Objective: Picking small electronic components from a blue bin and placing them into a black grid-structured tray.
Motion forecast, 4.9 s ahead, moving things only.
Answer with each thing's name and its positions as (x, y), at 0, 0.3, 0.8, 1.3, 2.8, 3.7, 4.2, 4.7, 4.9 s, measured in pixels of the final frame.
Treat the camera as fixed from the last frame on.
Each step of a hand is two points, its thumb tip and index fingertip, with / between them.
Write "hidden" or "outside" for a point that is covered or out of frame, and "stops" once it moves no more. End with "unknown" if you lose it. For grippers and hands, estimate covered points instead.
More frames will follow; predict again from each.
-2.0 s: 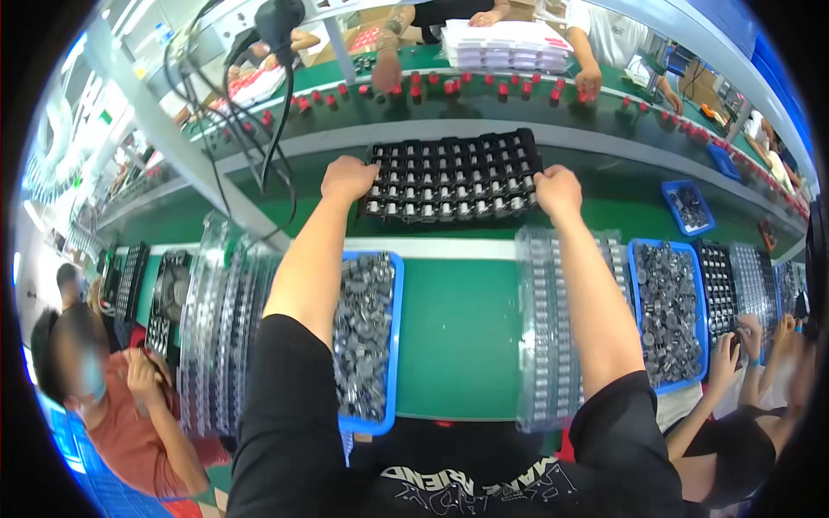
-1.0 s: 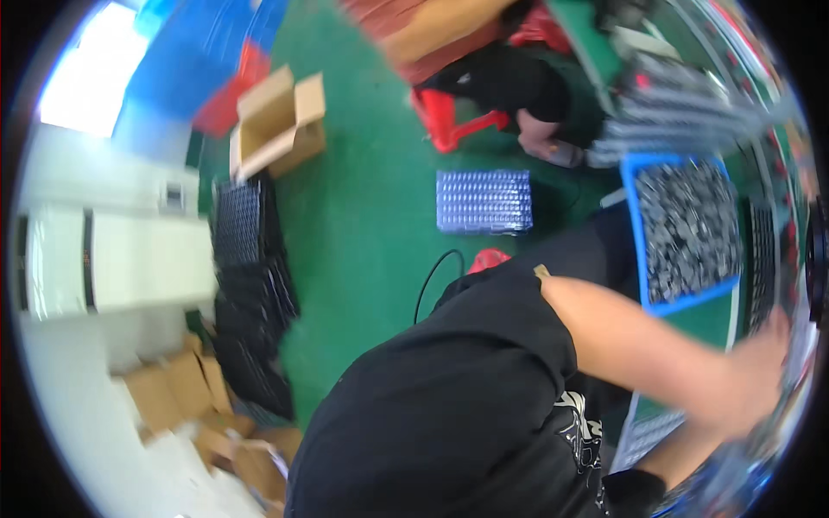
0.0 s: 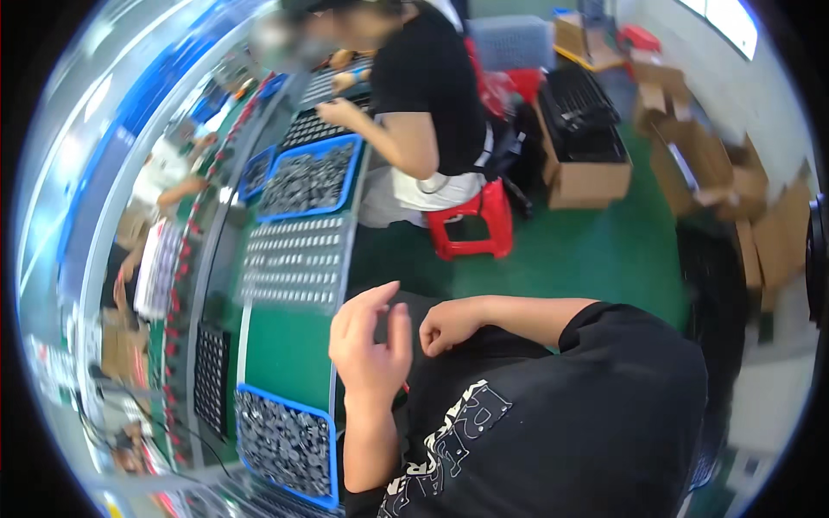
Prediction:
empty black grid tray: (578, 98) (578, 98) (578, 98) (578, 98) (582, 116) (314, 239) (339, 337) (347, 359) (366, 309)
cardboard box of black trays: (586, 153) (586, 153) (586, 153) (579, 152) (567, 174) hidden hidden hidden hidden
left hand: (391, 306)/(388, 288) (352, 297)/(341, 283) (331, 316)/(314, 280) (330, 323)/(315, 283) (334, 322)/(316, 284) (340, 366)/(326, 362) (347, 399)/(316, 386) (312, 390)/(282, 380) (219, 376)/(205, 384)
right hand: (433, 358)/(434, 356) (487, 303)/(494, 298) (546, 171)/(553, 169) (560, 188)/(562, 183) (607, 116)/(618, 122) (361, 236)/(351, 234) (344, 332)/(342, 313) (329, 312)/(311, 307) (318, 332)/(296, 333)

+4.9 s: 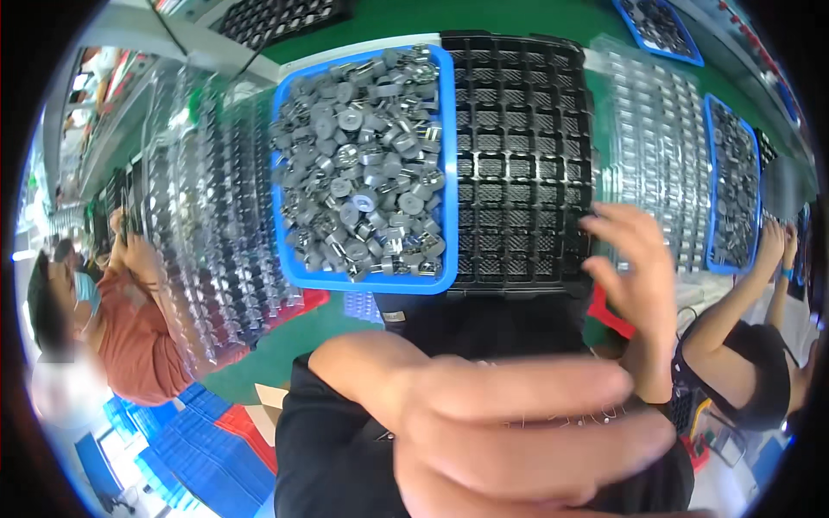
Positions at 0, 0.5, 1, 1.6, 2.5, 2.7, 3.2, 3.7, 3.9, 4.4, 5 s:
small blue tray with white liner: (658, 28) (658, 28) (651, 28) outside (468, 103) (423, 111) (493, 68) outside outside outside hidden
left hand: (645, 377)/(651, 420) (510, 265)/(548, 245) (427, 262)/(440, 242) (374, 258)/(359, 224) (435, 194)/(352, 119) (427, 181)/(374, 108) (416, 173)/(405, 162) (429, 200)/(419, 194) (429, 210)/(426, 204) (390, 202)/(383, 207) (337, 161)/(327, 160)
right hand: (605, 266)/(609, 223) (570, 263)/(564, 217) (682, 60)/(687, 68) (674, 11)/(671, 10) (494, 61)/(524, 46) (410, 70)/(440, 42) (585, 29)/(599, 28) outside outside outside (676, 209)/(693, 204)

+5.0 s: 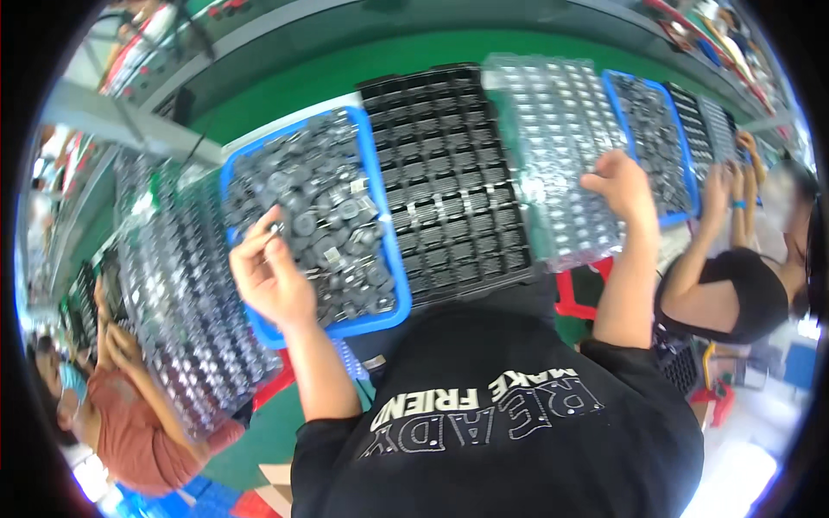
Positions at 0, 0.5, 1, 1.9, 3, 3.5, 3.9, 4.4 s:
round gray pronged component: (276, 229) (323, 236) (369, 225) (399, 244) (486, 81) (474, 87) stops
round gray pronged component: hidden hidden hidden hidden hidden (286, 181) (276, 206) (381, 222)
left hand: (281, 233)/(273, 234) (319, 240)/(311, 213) (372, 244)/(360, 198) (396, 262)/(393, 206) (324, 186)/(310, 159) (287, 196)/(283, 166) (274, 219)/(275, 182) (372, 236)/(380, 190)
right hand: (591, 182)/(606, 171) (607, 184)/(603, 171) (500, 230)/(496, 217) (412, 254)/(408, 225) (487, 85)/(488, 82) (517, 86)/(523, 74) (578, 97)/(581, 94) (523, 138)/(514, 121)

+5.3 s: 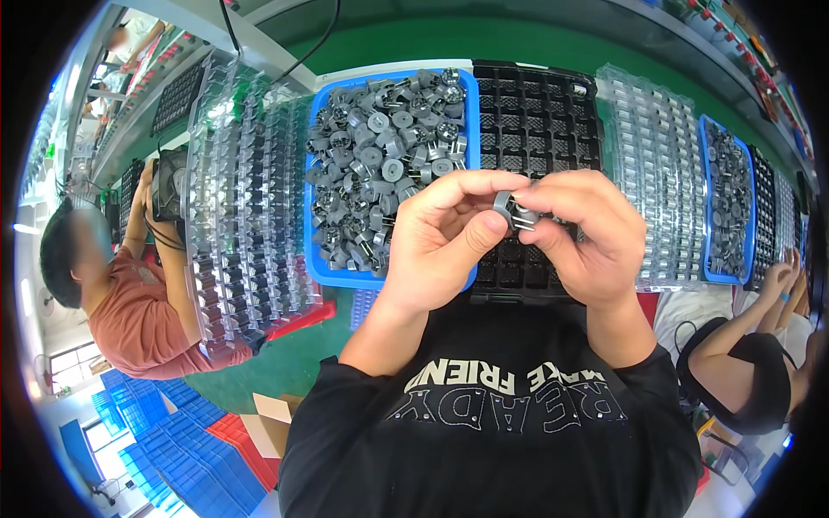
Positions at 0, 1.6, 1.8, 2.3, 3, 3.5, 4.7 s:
round gray pronged component: (512, 210) (587, 110) stops
round gray pronged component: hidden (378, 160) (378, 163) (437, 169) (522, 218) (533, 214) (587, 130)
left hand: (503, 219)/(513, 175) (388, 164)/(380, 153) (391, 168)/(383, 156) (411, 168)/(424, 143) (514, 242)/(492, 157) (528, 235)/(514, 175) (415, 176)/(418, 123)
right hand: (514, 235)/(525, 197) (614, 95)/(617, 88) (653, 114)/(668, 115) (670, 126)/(670, 113) (527, 249)/(552, 210) (539, 231)/(554, 218) (658, 107)/(661, 107)

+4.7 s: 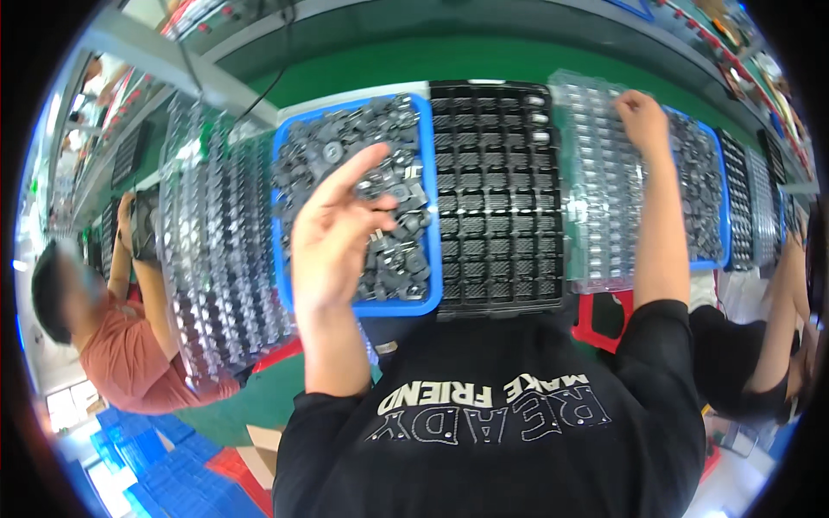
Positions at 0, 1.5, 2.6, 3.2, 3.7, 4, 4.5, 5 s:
round gray pronged component: hidden (467, 243) hidden (544, 156) stops
round gray pronged component: hidden hidden hidden hidden (354, 199) (414, 214) (444, 237) (452, 246)
left hand: (368, 205)/(367, 153) (460, 244)/(470, 218) (345, 161)/(324, 141) (346, 151)/(322, 131) (339, 208)/(348, 171) (406, 224)/(412, 179) (437, 249)/(441, 206) (439, 265)/(451, 214)
right hand: (617, 104)/(620, 103) (470, 265)/(485, 234) (560, 163)/(557, 157) (637, 195)/(649, 195) (645, 202)/(644, 191) (601, 207)/(599, 191) (460, 254)/(462, 227) (454, 288)/(470, 237)

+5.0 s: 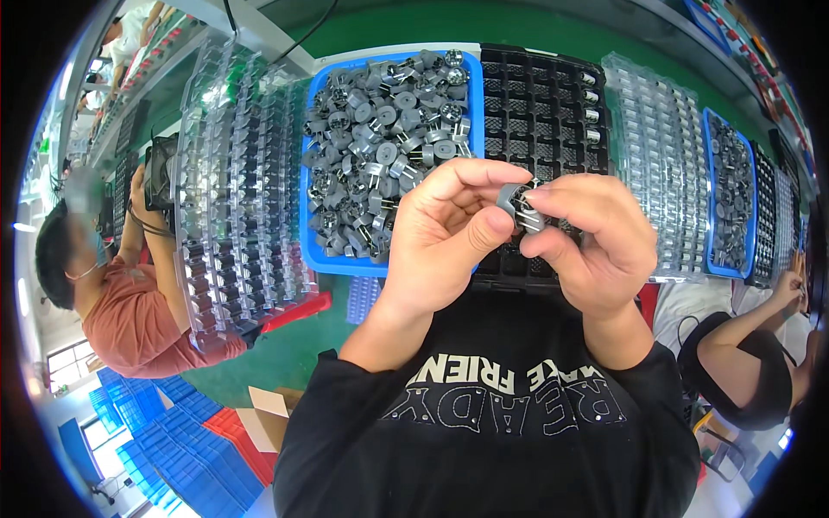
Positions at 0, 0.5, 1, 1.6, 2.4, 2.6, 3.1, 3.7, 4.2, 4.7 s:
round gray pronged component: (517, 205) (512, 209) (522, 223) (575, 169) (593, 157) stops
round gray pronged component: hidden hidden hidden hidden (378, 164) (359, 166) (349, 147) (472, 172) (513, 207) (511, 218)
left hand: (505, 222)/(512, 172) (506, 224)/(510, 179) (523, 240)/(519, 192) (484, 188)/(473, 143) (384, 172)/(376, 155) (374, 173)/(365, 159) (365, 147)/(365, 133) (467, 186)/(469, 129) (507, 228)/(509, 167) (513, 244)/(505, 191)
right hand: (513, 251)/(536, 197) (510, 248)/(529, 197) (518, 249)/(530, 212) (592, 176)/(596, 172) (667, 168)/(679, 164) (670, 162)/(677, 162) (676, 172)/(678, 166) (612, 173)/(612, 147) (513, 236)/(532, 194) (518, 232)/(536, 214)

